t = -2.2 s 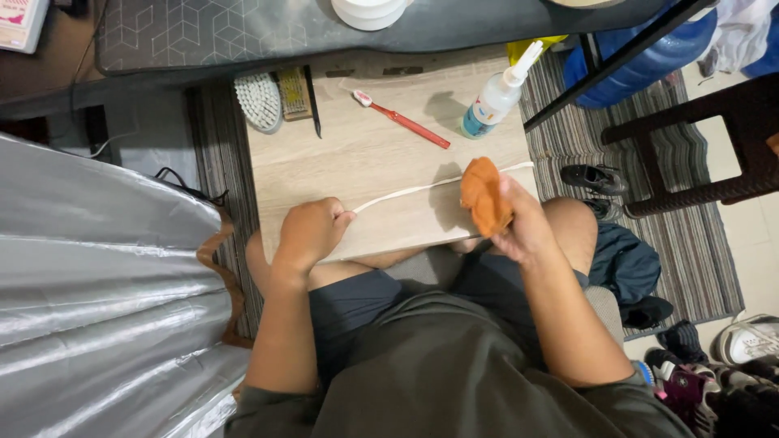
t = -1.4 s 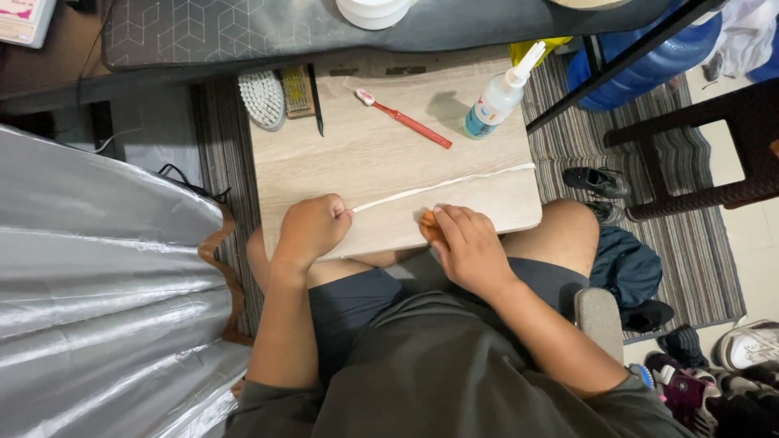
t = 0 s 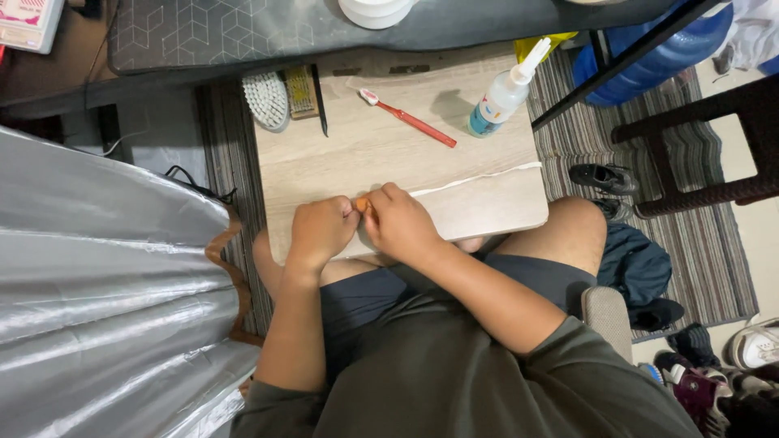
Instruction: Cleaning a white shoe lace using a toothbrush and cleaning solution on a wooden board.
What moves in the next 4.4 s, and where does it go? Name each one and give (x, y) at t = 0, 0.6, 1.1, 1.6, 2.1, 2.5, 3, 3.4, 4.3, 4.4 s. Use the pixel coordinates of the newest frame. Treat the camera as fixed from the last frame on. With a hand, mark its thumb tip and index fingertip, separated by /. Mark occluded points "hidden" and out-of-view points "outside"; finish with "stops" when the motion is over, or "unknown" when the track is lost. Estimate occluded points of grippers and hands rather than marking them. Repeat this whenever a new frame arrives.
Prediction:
orange cloth: (362, 204) (360, 220) (363, 221) (403, 203) (462, 185) (425, 222) (364, 153) (377, 150) (381, 156) (381, 156)
white shoelace: (438, 187) (439, 191) (440, 188) (464, 179) (434, 189) (442, 186) (455, 179) (449, 186) (452, 203) (457, 201)
left hand: (358, 215)/(347, 223) (348, 212)/(344, 224) (349, 212)/(344, 222) (347, 212)/(341, 223) (348, 213)/(340, 223) (355, 213)/(347, 219) (356, 219)/(350, 218) (356, 225)/(352, 223) (357, 235)/(353, 244) (354, 235)/(354, 243)
right hand: (369, 218)/(370, 204) (368, 228)/(366, 218) (369, 227)/(373, 222) (405, 211)/(402, 201) (462, 195)/(459, 180) (422, 222)/(421, 216) (367, 168)/(370, 152) (370, 197)/(368, 182) (381, 235)/(385, 236) (390, 233)/(392, 235)

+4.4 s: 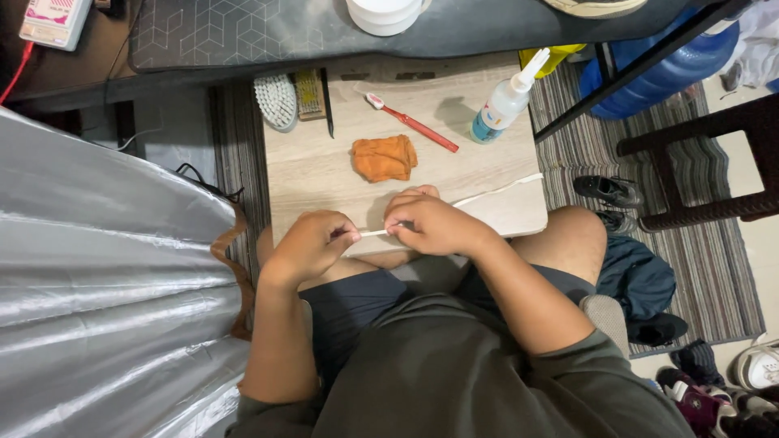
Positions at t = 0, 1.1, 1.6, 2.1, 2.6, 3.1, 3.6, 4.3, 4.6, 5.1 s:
white shoelace: (458, 203) (422, 218) (420, 218) (419, 215) (431, 213) (426, 215) (423, 217) (432, 207) (430, 205) (429, 220)
left hand: (356, 234)/(356, 242) (333, 233)/(337, 236) (330, 232)/(333, 233) (393, 216)/(403, 205) (424, 218)/(426, 216) (421, 217)/(418, 219) (418, 219)/(413, 220) (409, 212)/(407, 211) (408, 211)/(406, 212) (417, 223)/(417, 227)
right hand: (390, 233)/(393, 235) (442, 217)/(442, 221) (438, 218)/(438, 221) (432, 220)/(434, 221) (441, 216)/(444, 218) (431, 219)/(432, 217) (432, 223)/(435, 221) (458, 207)/(453, 204) (455, 201)/(454, 189) (440, 216)/(439, 219)

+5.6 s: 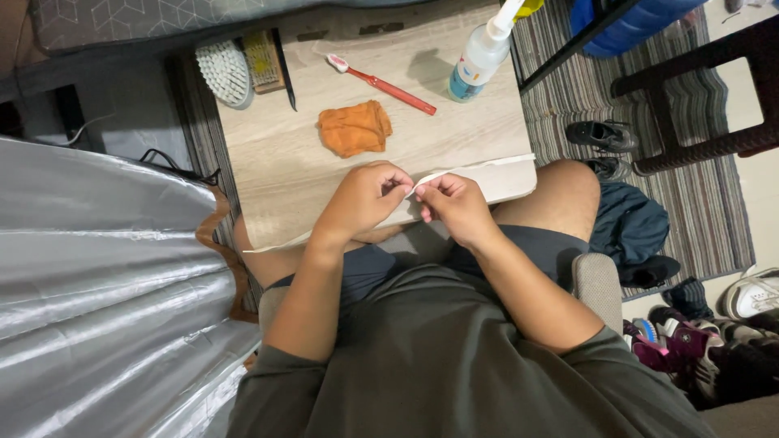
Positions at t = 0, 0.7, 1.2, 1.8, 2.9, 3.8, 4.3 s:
white shoelace: (413, 190) (425, 178) (427, 176) (427, 172) stops
left hand: (407, 191)/(410, 187) (419, 192)/(415, 189) (420, 190)/(410, 187) (420, 186)/(411, 182) stops
right hand: (418, 188)/(419, 193) (424, 187)/(424, 191) (425, 185)/(423, 186) (428, 184)/(424, 185) (429, 180)/(430, 183) (434, 180)/(429, 180) (437, 180)/(431, 180)

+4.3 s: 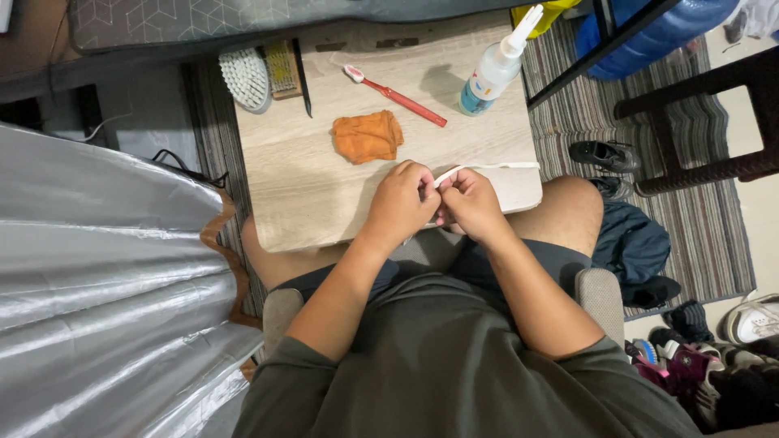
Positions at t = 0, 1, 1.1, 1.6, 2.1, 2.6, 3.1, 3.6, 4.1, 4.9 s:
left hand: (430, 189)/(427, 187) (432, 186)/(429, 184) (433, 185)/(432, 181) (435, 188)/(431, 187) (440, 184)/(435, 183) (438, 192)/(436, 189) (444, 194)/(441, 189) (442, 190)/(443, 187) (442, 194)/(442, 193) (444, 192)/(446, 195)
right hand: (445, 190)/(440, 189) (439, 185)/(439, 190) (437, 184)/(439, 190) (439, 188)/(440, 191) (445, 185)/(446, 185) (449, 183)/(445, 187) (444, 179)/(448, 183) (447, 179)/(453, 186) (447, 182)/(452, 189) (469, 165)/(472, 172)

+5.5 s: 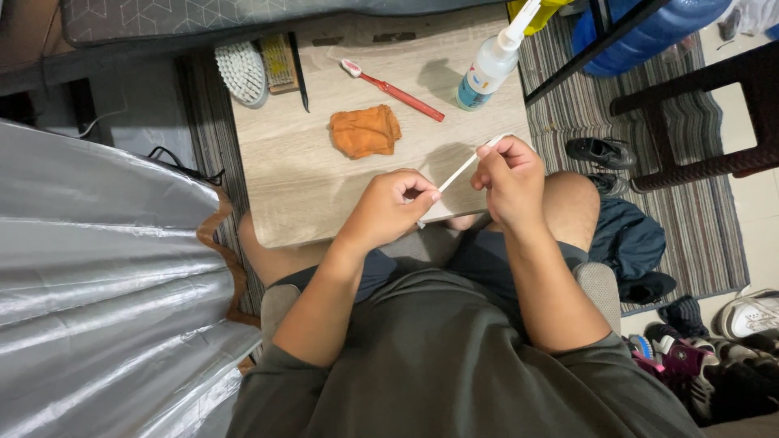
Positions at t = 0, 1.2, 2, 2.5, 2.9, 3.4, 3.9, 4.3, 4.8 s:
white shoelace: (456, 174) (426, 154) (400, 178) (417, 165) (400, 168) (392, 178) (403, 171) (383, 180) (395, 174)
left hand: (432, 197)/(438, 197) (313, 183)/(314, 180) (310, 202)/(312, 213) (310, 202)/(312, 211) (311, 206)/(310, 220) (305, 214)/(310, 224) (294, 213)/(299, 232) (280, 219)/(285, 238) (240, 223)/(248, 241)
right hand: (481, 147)/(487, 155) (545, 127)/(544, 130) (395, 203)/(394, 177) (363, 216)/(367, 181) (377, 206)/(386, 168) (319, 241)/(315, 203) (357, 223)/(367, 172) (376, 214)/(389, 164) (398, 206)/(417, 161)

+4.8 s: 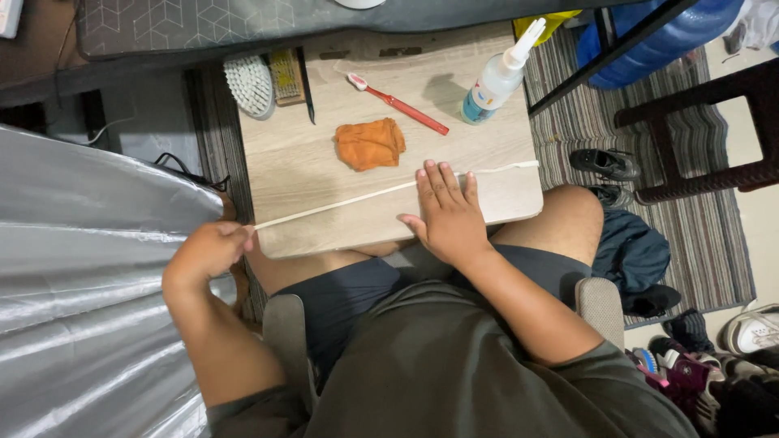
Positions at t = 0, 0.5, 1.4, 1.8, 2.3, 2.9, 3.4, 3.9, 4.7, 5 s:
white shoelace: (399, 186) (397, 186) (428, 179) (430, 189) (420, 201) (423, 202) (419, 205) (421, 203) (426, 195) (430, 193)
left hand: (245, 232)/(251, 250) (235, 231)/(245, 238) (419, 215)/(427, 191) (414, 205)/(420, 188) (419, 208)/(418, 200) (415, 203)/(425, 201) (411, 203)/(422, 201) (414, 209)/(418, 204) (417, 200)/(424, 198) (421, 202)/(428, 197)
right hand: (402, 218)/(421, 174) (402, 217)/(422, 174) (434, 202)/(435, 171) (440, 187)/(445, 185) (427, 207)/(427, 198) (432, 201)/(429, 199) stops

